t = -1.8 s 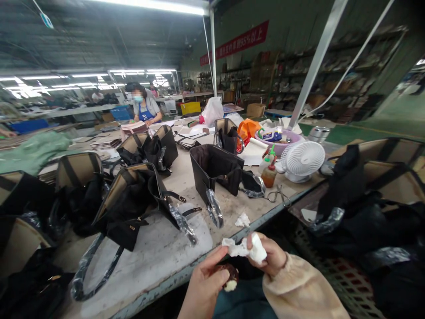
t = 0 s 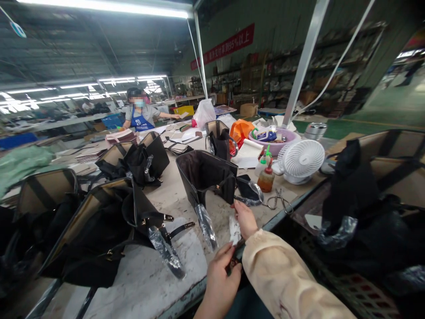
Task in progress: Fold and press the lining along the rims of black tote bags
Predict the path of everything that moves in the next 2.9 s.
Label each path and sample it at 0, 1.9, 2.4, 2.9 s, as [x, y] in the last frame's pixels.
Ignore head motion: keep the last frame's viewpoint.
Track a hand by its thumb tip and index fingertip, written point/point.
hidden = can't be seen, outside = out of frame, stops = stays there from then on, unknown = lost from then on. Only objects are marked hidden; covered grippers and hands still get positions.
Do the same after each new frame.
small peeled white fruit: [232, 264] [208, 313] stops
left hand: [237, 264]/[237, 245] [205, 308]/[210, 295] [200, 311]/[207, 293] [199, 313]/[206, 293]

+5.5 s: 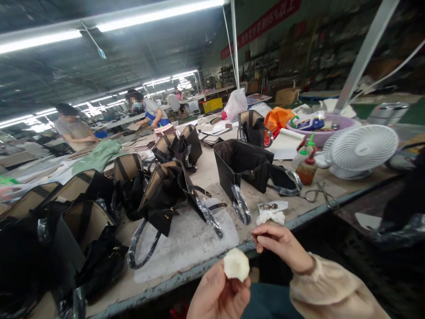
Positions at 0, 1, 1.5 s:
right hand: [259, 239]/[253, 236] [253, 255]/[246, 246] [252, 253]/[246, 243]

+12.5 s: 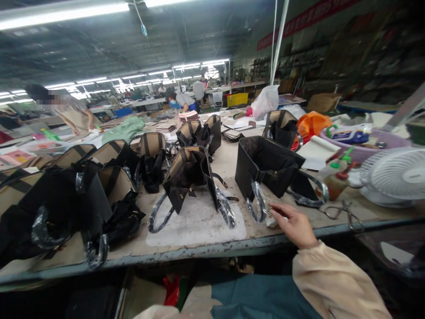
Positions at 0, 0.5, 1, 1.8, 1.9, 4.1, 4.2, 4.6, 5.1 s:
white paper tissue: [272, 219] [272, 219] [272, 219] [272, 219] [272, 219] [272, 219] [272, 219] [291, 216] [278, 216]
small peeled white fruit: hidden hidden hidden [268, 246] [271, 245] [317, 287] [308, 264] hidden hidden
right hand: [274, 212]/[270, 206] [273, 212]/[270, 206] [272, 212]/[269, 206] [275, 251]/[262, 232] [276, 252]/[264, 232] [329, 279]/[316, 265] [323, 267]/[312, 257] [309, 212]/[300, 208] [289, 217]/[282, 217]

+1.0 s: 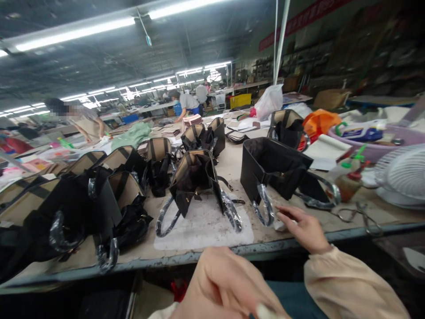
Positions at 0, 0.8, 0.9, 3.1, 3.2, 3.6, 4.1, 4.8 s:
white paper tissue: [280, 223] [280, 223] [280, 223] [280, 223] [280, 223] [289, 220] [278, 221] [289, 225]
small peeled white fruit: hidden [275, 250] [278, 250] [330, 296] [319, 270] hidden hidden hidden
right hand: [279, 214]/[276, 208] [283, 256]/[268, 236] [285, 257]/[270, 236] [341, 287]/[327, 272] [335, 274]/[323, 263] [318, 215]/[309, 210] [298, 220]/[290, 220] [313, 216]/[312, 211]

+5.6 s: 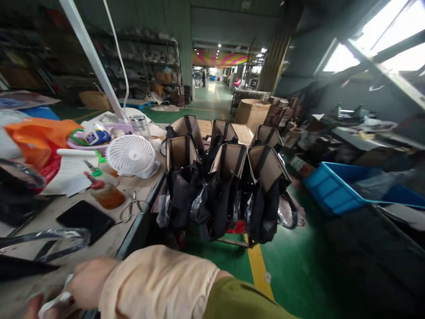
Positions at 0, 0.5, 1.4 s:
white paper tissue: [58, 301] [75, 298] hidden
right hand: [71, 299]/[75, 304] outside/[59, 293] unknown

